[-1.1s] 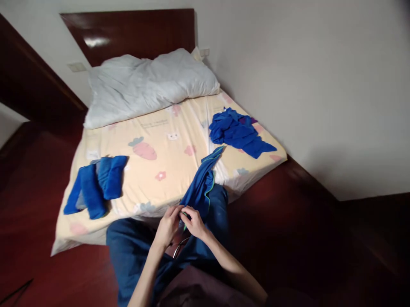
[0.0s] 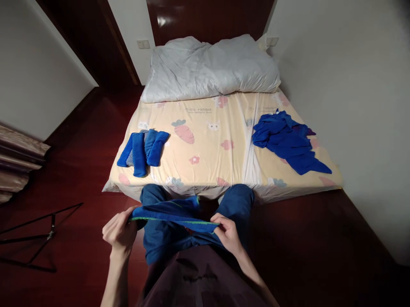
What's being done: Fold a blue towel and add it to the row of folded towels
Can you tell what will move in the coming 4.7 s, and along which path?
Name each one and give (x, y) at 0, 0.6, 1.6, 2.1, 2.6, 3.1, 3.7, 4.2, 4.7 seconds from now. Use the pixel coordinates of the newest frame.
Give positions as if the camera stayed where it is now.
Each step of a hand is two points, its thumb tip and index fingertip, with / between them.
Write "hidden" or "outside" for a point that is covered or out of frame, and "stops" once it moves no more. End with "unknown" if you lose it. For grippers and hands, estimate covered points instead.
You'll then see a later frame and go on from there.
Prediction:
blue towel with green trim: (176, 213) (193, 215) (204, 156) (208, 164) (178, 137) (144, 142) (153, 159) (206, 143) (216, 145)
left hand: (132, 211)/(137, 208) (150, 201)/(153, 200) (165, 99)/(160, 89) (223, 98)/(207, 110) (198, 74)/(173, 89) (122, 83)/(121, 89) (80, 103)/(75, 110) (128, 114)/(128, 108) (130, 119)/(134, 116)
right hand: (213, 224)/(213, 231) (237, 204)/(240, 206) (295, 91)/(283, 93) (216, 154)/(216, 143) (189, 194)/(188, 183) (181, 187)/(180, 184) (228, 166)/(227, 166) (302, 124)/(304, 124) (327, 131)/(333, 130)

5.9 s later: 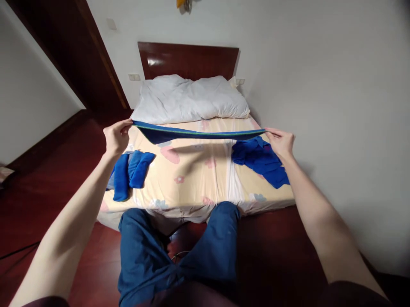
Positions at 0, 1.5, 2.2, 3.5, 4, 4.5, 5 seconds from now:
blue towel with green trim: (195, 134) (194, 174) stops
left hand: (129, 127)/(132, 123) (162, 188)/(165, 183) (189, 184)/(188, 176) (177, 188)/(173, 180) (192, 173)/(192, 166) (178, 170)/(175, 164) (166, 169)/(160, 164)
right hand: (265, 132)/(264, 130) (232, 189)/(231, 185) (190, 183)/(191, 175) (215, 182)/(217, 174) (191, 171)/(192, 164) (209, 169)/(212, 163) (227, 169)/(232, 165)

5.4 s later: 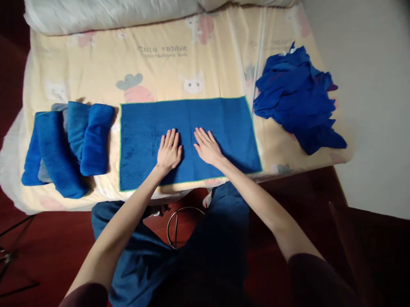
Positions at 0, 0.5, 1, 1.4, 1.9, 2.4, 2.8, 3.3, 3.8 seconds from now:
left hand: (181, 146)/(178, 132) (176, 115)/(170, 104) (152, 110)/(141, 100) (146, 109)/(136, 99) (134, 143)/(125, 130) (132, 195)/(123, 177) (130, 207)/(131, 187) (123, 206)/(122, 190) (121, 205)/(124, 194)
right hand: (197, 143)/(196, 130) (186, 117)/(189, 103) (225, 106)/(232, 95) (235, 105)/(238, 95) (243, 124)/(245, 112) (258, 164)/(256, 151) (247, 176)/(245, 162) (238, 183)/(243, 171) (188, 202)/(191, 182)

